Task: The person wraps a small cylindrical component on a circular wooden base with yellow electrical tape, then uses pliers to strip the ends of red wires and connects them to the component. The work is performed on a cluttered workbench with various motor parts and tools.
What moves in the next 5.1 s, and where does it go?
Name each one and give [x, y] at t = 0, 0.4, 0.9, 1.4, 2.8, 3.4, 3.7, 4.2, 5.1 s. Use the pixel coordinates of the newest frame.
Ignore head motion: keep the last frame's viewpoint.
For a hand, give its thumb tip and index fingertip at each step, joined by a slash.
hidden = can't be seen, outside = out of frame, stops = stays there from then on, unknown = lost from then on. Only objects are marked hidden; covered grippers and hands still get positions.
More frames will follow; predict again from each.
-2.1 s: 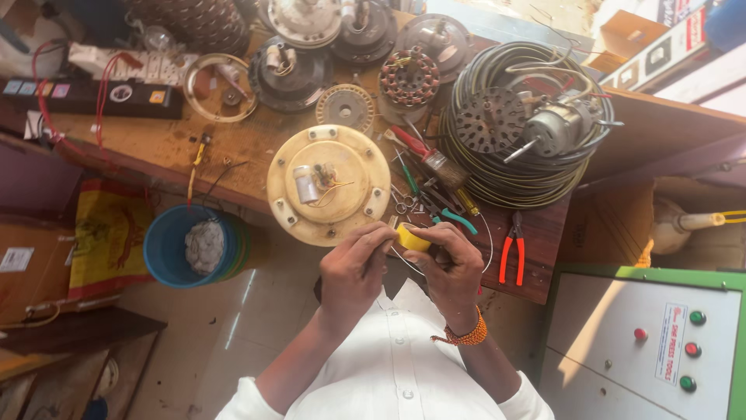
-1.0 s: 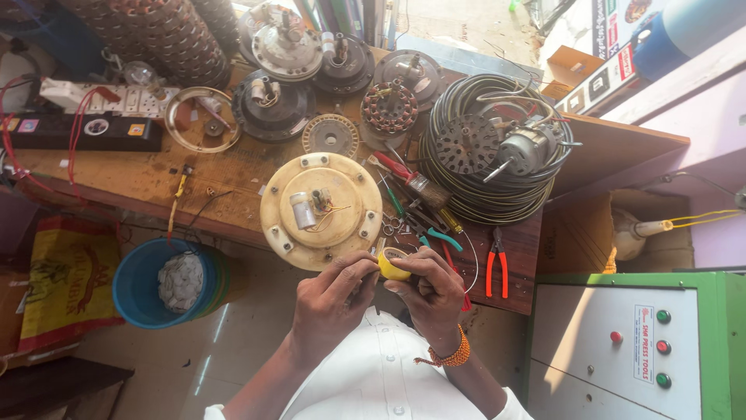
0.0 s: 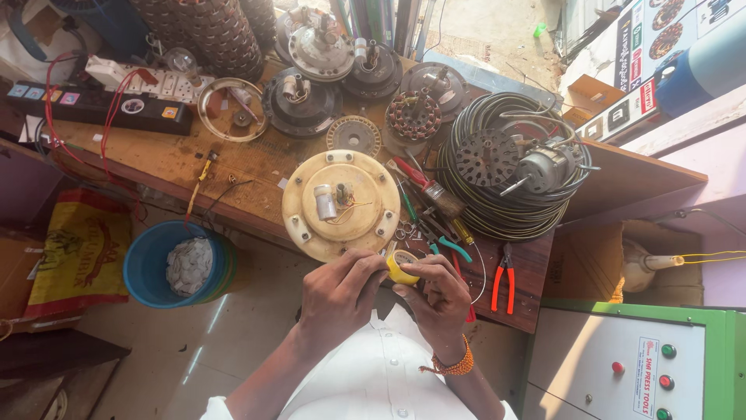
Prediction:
yellow electrical tape roll: [403, 267] [393, 267] [377, 267] [369, 269] [409, 236] [362, 210] [364, 213] [362, 214] [361, 220]
left hand: [384, 271]/[381, 264] [374, 278]/[371, 268] [364, 264]/[358, 261] [360, 275]/[356, 257] [289, 217]/[291, 212] [349, 195]/[346, 170] [353, 205]/[350, 171] [354, 210]/[353, 196] [355, 204]/[352, 200]
right hand: [394, 285]/[407, 265] [386, 289]/[399, 269] [372, 289]/[376, 277] [369, 293]/[375, 282] [406, 251]/[404, 251] [363, 227]/[361, 219] [364, 230]/[360, 221] [362, 233]/[360, 224] [363, 238]/[361, 234]

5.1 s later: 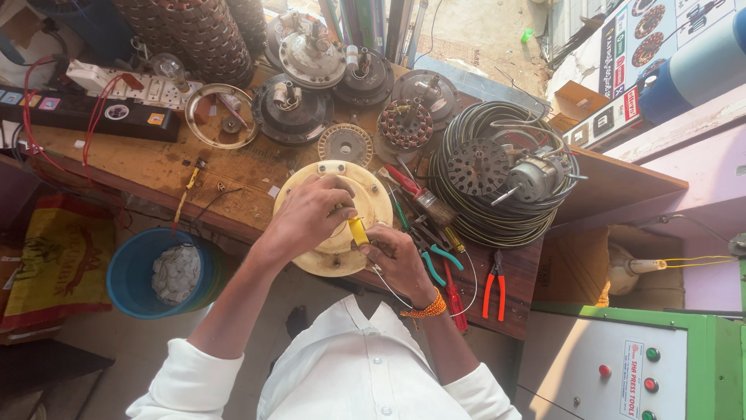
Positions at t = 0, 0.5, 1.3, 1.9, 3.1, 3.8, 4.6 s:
yellow electrical tape roll: [358, 231] [359, 234] [363, 224] [365, 200] [360, 222] [365, 221] [368, 219]
left hand: [352, 216]/[349, 211] [352, 222]/[350, 215] [348, 225]/[350, 221] [345, 228]/[343, 180] [348, 216]/[350, 208] [353, 229]/[351, 208] [352, 219]/[357, 206]
right hand: [360, 249]/[357, 244] [361, 251]/[360, 243] [378, 230]/[367, 218] [371, 217]/[369, 205] [358, 269]/[359, 220] [371, 242]/[370, 228] [364, 261]/[361, 216]

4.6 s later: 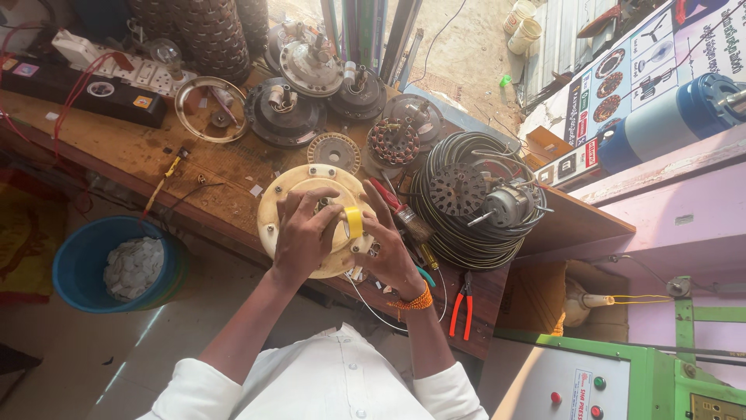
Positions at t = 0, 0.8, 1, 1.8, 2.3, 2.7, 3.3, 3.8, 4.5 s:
steel scissors: hidden hidden hidden hidden [381, 247] [381, 247] [378, 245] [437, 208] [398, 215]
left hand: [336, 220]/[343, 208] [347, 213]/[343, 205] [340, 217]/[344, 202] [344, 210]/[337, 204] [347, 207]/[350, 201] [349, 214]/[351, 208] [341, 208]/[347, 202] [354, 208]/[348, 200] [356, 199]/[347, 196]
right hand: [343, 262]/[346, 217] [350, 245]/[357, 236] [352, 250]/[351, 218] [348, 235]/[354, 231] [400, 282]/[397, 278] [385, 257]/[386, 251] [379, 247]/[391, 241] [397, 221]/[400, 210] [353, 238]/[363, 228]

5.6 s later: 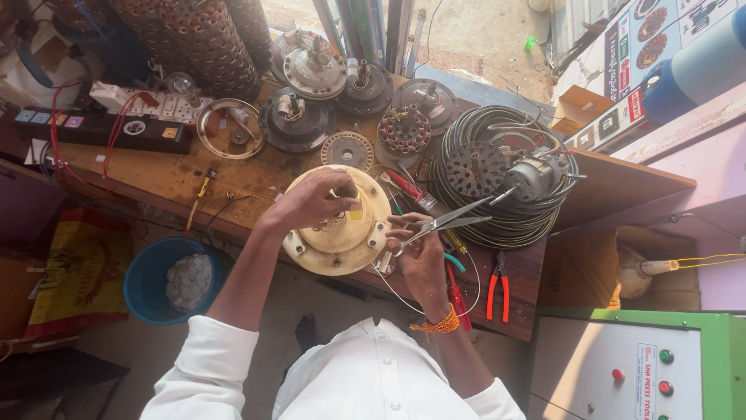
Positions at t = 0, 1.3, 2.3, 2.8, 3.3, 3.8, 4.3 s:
yellow electrical tape roll: [353, 210] [353, 212] [339, 221] [330, 233] [330, 236] [332, 240] [326, 246]
steel scissors: [436, 225] [411, 217] [401, 204] [394, 196] [390, 201] [397, 198] [396, 203]
left hand: [359, 209]/[349, 199] [363, 228]/[362, 147] [351, 234]/[360, 155] [341, 238]/[354, 161] [339, 244]/[351, 163] [343, 245]/[354, 165] [344, 250]/[348, 165]
right hand: [388, 242]/[400, 219] [461, 250]/[454, 215] [456, 221]/[450, 208] [455, 199]/[448, 190] [453, 200]/[434, 198] [456, 198]/[443, 198] [461, 203]/[446, 200]

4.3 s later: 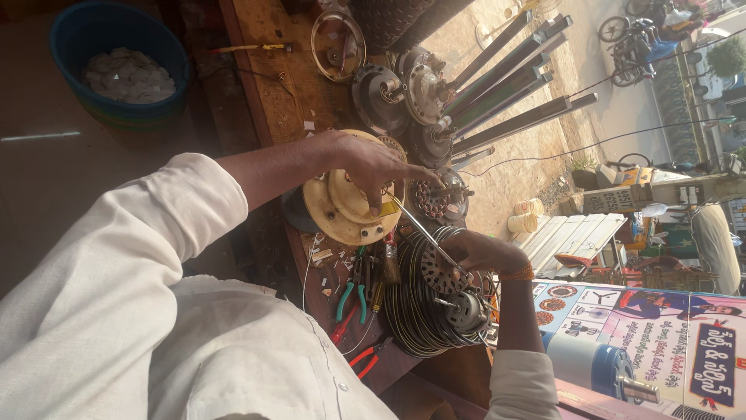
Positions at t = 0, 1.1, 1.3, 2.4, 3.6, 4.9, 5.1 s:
yellow electrical tape roll: [387, 207] [393, 207] [405, 202] [280, 37] [301, 22] stops
steel scissors: [425, 233] [431, 239] [439, 239] hidden hidden [405, 268] [405, 268]
left hand: [371, 220]/[443, 181] [375, 222]/[444, 183] [395, 217]/[455, 178] [275, 51]/[279, 38] [345, 106]/[336, 121] [407, 192]/[414, 198] [411, 194]/[416, 202]
right hand: [450, 278]/[441, 266] [452, 278]/[444, 268] [441, 283]/[432, 259] [378, 300]/[388, 300] [411, 237]/[419, 233] [410, 209]/[416, 214] [406, 219]/[411, 221]

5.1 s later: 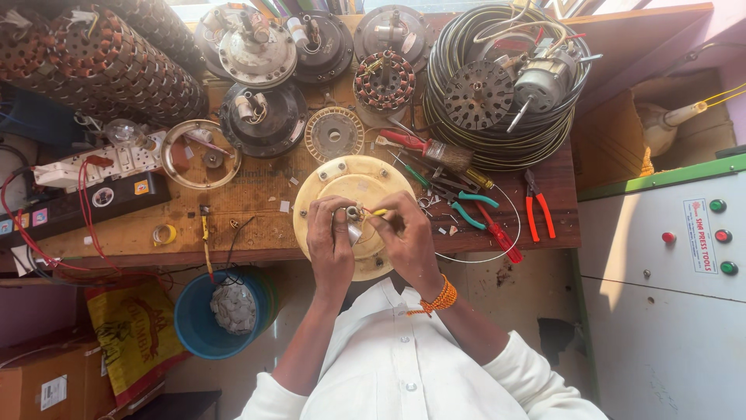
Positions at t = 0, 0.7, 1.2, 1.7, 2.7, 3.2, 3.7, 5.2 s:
left hand: [342, 211]/[352, 205] [367, 215]/[368, 209] [354, 204]/[354, 200] [343, 208]/[338, 191] [362, 247]/[310, 213] [367, 246]/[310, 212] [366, 248]/[311, 212] [373, 242]/[344, 193]
right hand: [369, 219]/[373, 211] [381, 215]/[381, 206] [359, 209]/[365, 205] [363, 197]/[363, 187] [370, 213]/[369, 204] [371, 213]/[366, 202] [371, 216]/[364, 205] [365, 200]/[367, 198]

